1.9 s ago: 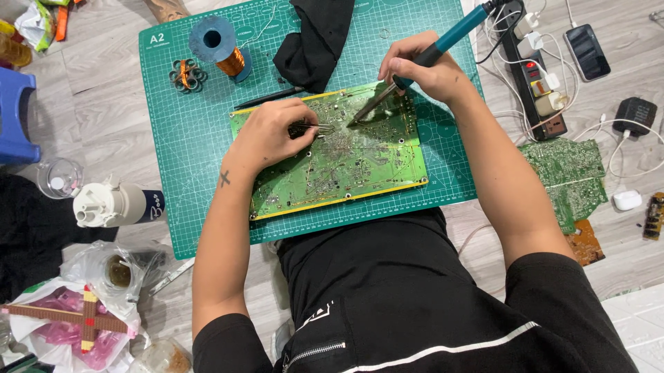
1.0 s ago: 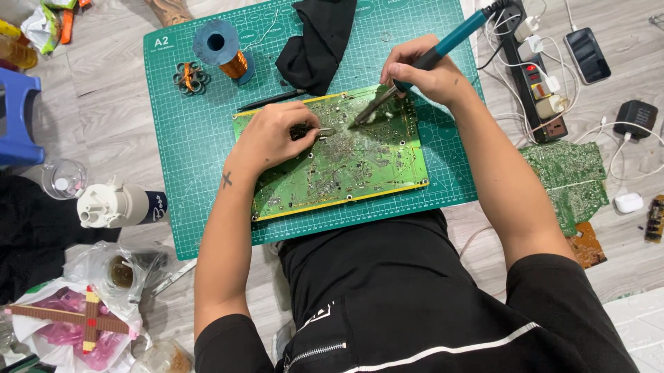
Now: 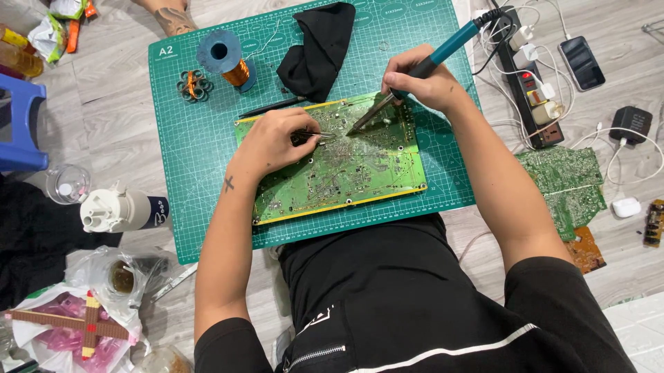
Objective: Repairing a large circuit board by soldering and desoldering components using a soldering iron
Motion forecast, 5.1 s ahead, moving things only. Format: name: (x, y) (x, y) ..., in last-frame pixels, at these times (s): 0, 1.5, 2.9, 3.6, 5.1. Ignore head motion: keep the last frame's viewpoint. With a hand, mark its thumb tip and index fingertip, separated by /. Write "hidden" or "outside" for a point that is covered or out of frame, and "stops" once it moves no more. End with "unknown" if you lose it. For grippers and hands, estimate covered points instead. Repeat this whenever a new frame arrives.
right hand: (384, 82)/(383, 90) (384, 80)/(384, 88) (386, 83)/(385, 92) (386, 82)/(387, 93) (397, 73)/(396, 89)

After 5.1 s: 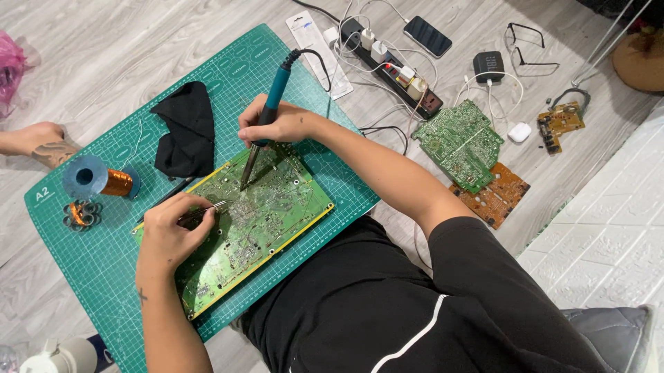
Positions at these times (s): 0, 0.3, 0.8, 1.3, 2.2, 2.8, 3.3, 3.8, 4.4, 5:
left hand: (210, 209)/(211, 210) (210, 209)/(210, 210) (209, 211)/(207, 210) (209, 210)/(206, 208) (210, 210)/(208, 208) (206, 211)/(203, 206) (204, 208)/(202, 202) (202, 209)/(199, 204) (202, 207)/(198, 202) (197, 205)/(195, 201)
right hand: (242, 137)/(251, 149) (240, 136)/(254, 148) (241, 136)/(252, 148) (241, 137)/(251, 149) (243, 135)/(251, 146) (236, 133)/(238, 139) (235, 129)/(231, 129) (236, 129)/(229, 121) (237, 129)/(233, 127) (237, 130)/(234, 129)

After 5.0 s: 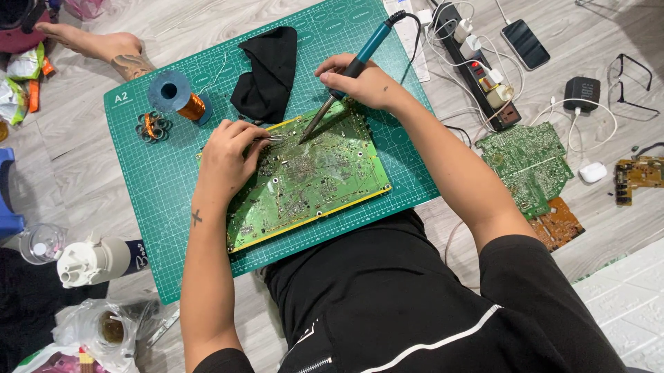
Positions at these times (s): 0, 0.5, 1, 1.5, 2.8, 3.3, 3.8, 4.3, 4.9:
right hand: (324, 78)/(317, 76) (324, 77)/(317, 76) (321, 79)/(318, 82) (324, 82)/(320, 87) (324, 80)/(319, 88) (326, 84)/(328, 99) (327, 87)/(329, 101) (325, 89)/(325, 99) (328, 88)/(325, 96)

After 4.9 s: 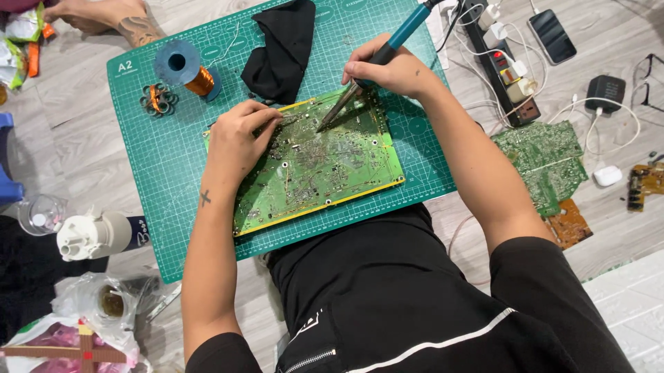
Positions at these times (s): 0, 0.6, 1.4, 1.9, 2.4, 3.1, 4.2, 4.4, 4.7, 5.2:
teal-handled soldering iron: (379, 59) (377, 60) (378, 60) (380, 61) (378, 64) (378, 60) (434, 4) outside outside (415, 17)
metal tweezers: (270, 121) (269, 119) (271, 118) (273, 119) (282, 135) stops
left hand: (275, 121)/(276, 115) (276, 119)/(277, 112) (275, 121)/(279, 113) (278, 122)/(280, 114) (283, 138)/(285, 130) (282, 136)/(287, 127) (283, 137)/(284, 130) stops
right hand: (348, 70)/(344, 79) (347, 71)/(343, 80) (345, 71)/(341, 79) (347, 76)/(349, 89) (347, 80)/(346, 88) (347, 76)/(338, 75) outside outside outside (387, 7)/outside

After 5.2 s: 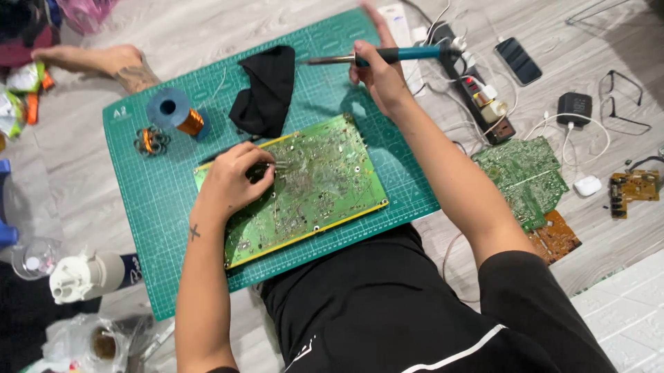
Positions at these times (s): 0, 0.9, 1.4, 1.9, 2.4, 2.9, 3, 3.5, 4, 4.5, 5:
teal-handled soldering iron: (384, 55) (355, 90) (352, 91) (352, 92) (351, 93) (352, 91) (352, 91) (351, 91) (354, 92) (351, 90) (338, 84)
metal tweezers: (267, 166) (269, 167) (265, 165) (266, 161) (264, 165) (265, 163) (266, 164) (264, 168) (281, 184) (291, 185) (283, 176)
left hand: (269, 169)/(269, 162) (271, 167)/(267, 162) (267, 168)/(266, 162) (267, 164)/(267, 158) (264, 168)/(265, 161) (264, 166)/(264, 162) (265, 166)/(265, 161) (266, 171)/(266, 165) (284, 189)/(286, 184) (291, 191)/(292, 184) (280, 179)/(284, 171)
right hand: (357, 48)/(365, 5) (327, 108)/(326, 118) (325, 107)/(325, 120) (325, 107)/(323, 119) (330, 109)/(328, 123) (329, 105)/(326, 118) (328, 104)/(327, 118) (324, 103)/(327, 119) (328, 106)/(327, 118) (324, 101)/(320, 110) (329, 86)/(324, 87)

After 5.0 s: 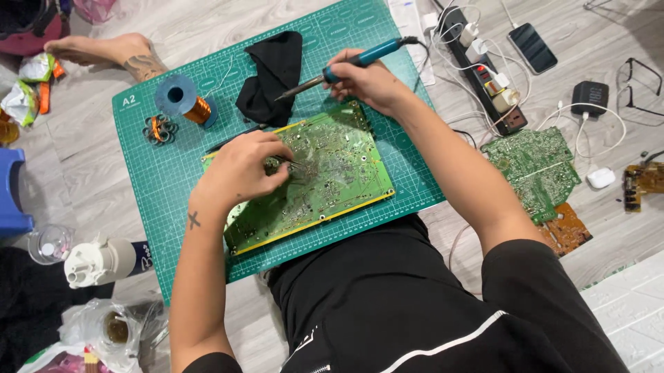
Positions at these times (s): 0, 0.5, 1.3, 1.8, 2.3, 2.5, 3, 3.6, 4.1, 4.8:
teal-handled soldering iron: (342, 68) (331, 64) stops
metal tweezers: (285, 163) (286, 165) (302, 148) (304, 161) (329, 157) (330, 160) (315, 186) (317, 181) (324, 180) (331, 175)
left hand: (282, 166)/(286, 158) (283, 172)/(288, 160) (284, 153)/(294, 144) (292, 175)/(308, 148) (253, 231)/(245, 216) (233, 230)/(218, 214) (235, 224)/(208, 205) (243, 225)/(221, 202) (262, 229)/(239, 205) (272, 237)/(247, 210)
right hand: (333, 70)/(328, 71) (333, 59)/(334, 68) (314, 153)/(294, 136) (308, 181)/(300, 169) (316, 185)/(315, 171) (319, 189)/(320, 175) (323, 182)/(321, 187) (331, 189)/(328, 186) (333, 180)/(331, 185) (333, 172)/(335, 178)

